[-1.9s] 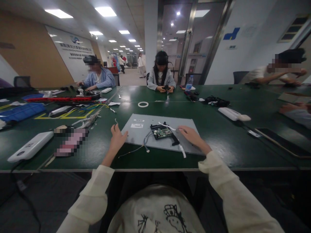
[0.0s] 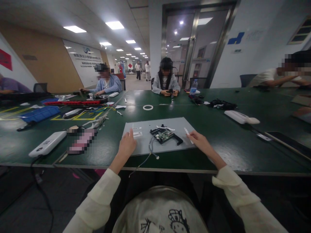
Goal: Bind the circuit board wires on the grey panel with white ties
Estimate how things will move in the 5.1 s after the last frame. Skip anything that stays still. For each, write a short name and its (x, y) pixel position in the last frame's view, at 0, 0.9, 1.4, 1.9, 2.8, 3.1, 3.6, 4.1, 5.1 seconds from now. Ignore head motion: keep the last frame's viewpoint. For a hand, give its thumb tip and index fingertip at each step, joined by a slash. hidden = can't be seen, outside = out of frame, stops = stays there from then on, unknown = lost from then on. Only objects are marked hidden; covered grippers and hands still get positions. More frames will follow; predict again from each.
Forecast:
white tie strip: (189, 135) (174, 136) (172, 137) (172, 140) (170, 140) (169, 141) (168, 141) (168, 142) (169, 139)
left hand: (134, 139)/(132, 129) (158, 138)/(158, 125) (146, 141)/(141, 127) (141, 150)/(135, 133) (138, 142)/(135, 129) (138, 142)/(134, 128) (135, 139)/(132, 130) (135, 143)/(132, 131) (126, 131)/(132, 126)
right hand: (188, 137)/(187, 138) (176, 142)/(174, 141) (174, 143)/(171, 140) (175, 145)/(172, 140) (172, 146)/(170, 142) (172, 147)/(170, 141) (171, 147)/(169, 142) (171, 147)/(169, 140) (171, 146)/(170, 146)

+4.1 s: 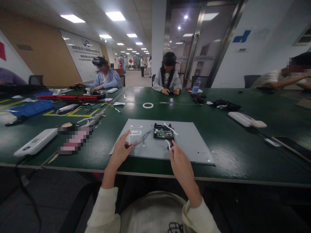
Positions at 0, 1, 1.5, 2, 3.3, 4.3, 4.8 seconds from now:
white tie strip: hidden (127, 129) (140, 116) (154, 110) (150, 124) (150, 135) (148, 134)
white tie strip: (169, 144) (170, 142) (175, 115) (158, 117) hidden (158, 119) (151, 124)
left hand: (133, 145)/(130, 131) (123, 132)/(130, 127) (134, 116)/(143, 114) (147, 112)/(159, 111) (149, 118)/(150, 119) (149, 127)/(150, 129) (147, 127)/(148, 129)
right hand: (172, 151)/(170, 143) (173, 150)/(171, 150) (176, 122)/(176, 112) (158, 119)/(157, 121) (156, 127)/(156, 133) (158, 127)/(156, 129) (152, 138)/(150, 136)

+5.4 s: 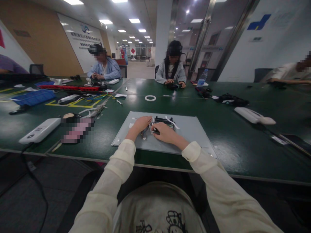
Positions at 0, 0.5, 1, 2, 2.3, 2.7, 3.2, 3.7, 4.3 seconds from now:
white tie strip: (154, 121) (155, 124) (160, 122) (174, 133) (174, 134) (174, 134) (174, 135) (172, 134) (172, 133)
left hand: (151, 121)/(151, 121) (148, 121)/(147, 116) (157, 111)/(160, 120) (171, 132)/(168, 137) (171, 134)/(167, 137) (170, 135)/(165, 137) (164, 135)/(161, 138) stops
right hand: (154, 134)/(152, 132) (154, 133)/(153, 134) (165, 113)/(168, 121) (179, 132)/(177, 134) (180, 134)/(177, 132) (181, 135)/(180, 130) (187, 133)/(186, 131) (183, 131)/(179, 124) (182, 135)/(177, 127)

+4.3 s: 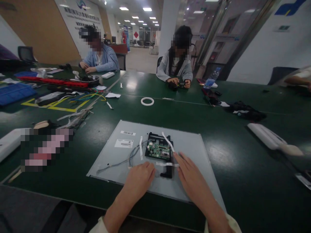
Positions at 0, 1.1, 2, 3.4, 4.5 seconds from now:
grey panel: (156, 161) (156, 161) (156, 161) (196, 152) (243, 165)
white tie strip: (166, 164) (153, 169) (154, 209) hidden hidden
left hand: (153, 169)/(152, 173) (150, 172)/(150, 173) (151, 179)/(150, 177) (142, 176)/(141, 182) (144, 179)/(143, 184)
right hand: (179, 168)/(173, 155) (173, 166)/(171, 152) (175, 182)/(172, 165) (174, 150)/(180, 142) (208, 140)/(217, 142)

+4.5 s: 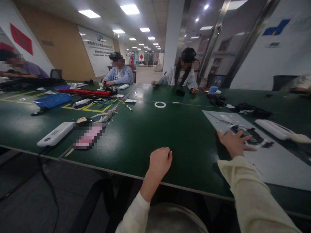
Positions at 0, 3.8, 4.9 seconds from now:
circuit board in black frame with wires: (249, 136) (187, 129) (172, 132)
left hand: (171, 153)/(170, 158) (194, 143)/(203, 144) (168, 126)/(165, 124)
right hand: (220, 130)/(228, 133) (195, 127)/(194, 127) (184, 121)/(185, 117)

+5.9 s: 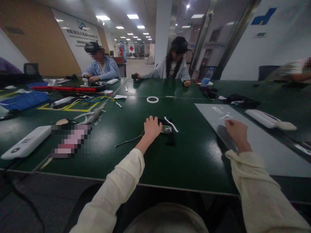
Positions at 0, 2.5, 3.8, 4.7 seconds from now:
white tie strip: (217, 110) (210, 106) (155, 125) (151, 128)
white tie strip: (225, 117) (159, 128) (159, 129) (156, 128)
left hand: (161, 123)/(157, 120) (161, 123)/(158, 119) (162, 124)/(159, 120) (165, 136)/(163, 120)
right hand: (226, 122)/(226, 125) (214, 107)/(212, 107) (207, 122)/(211, 120) (202, 122)/(202, 116)

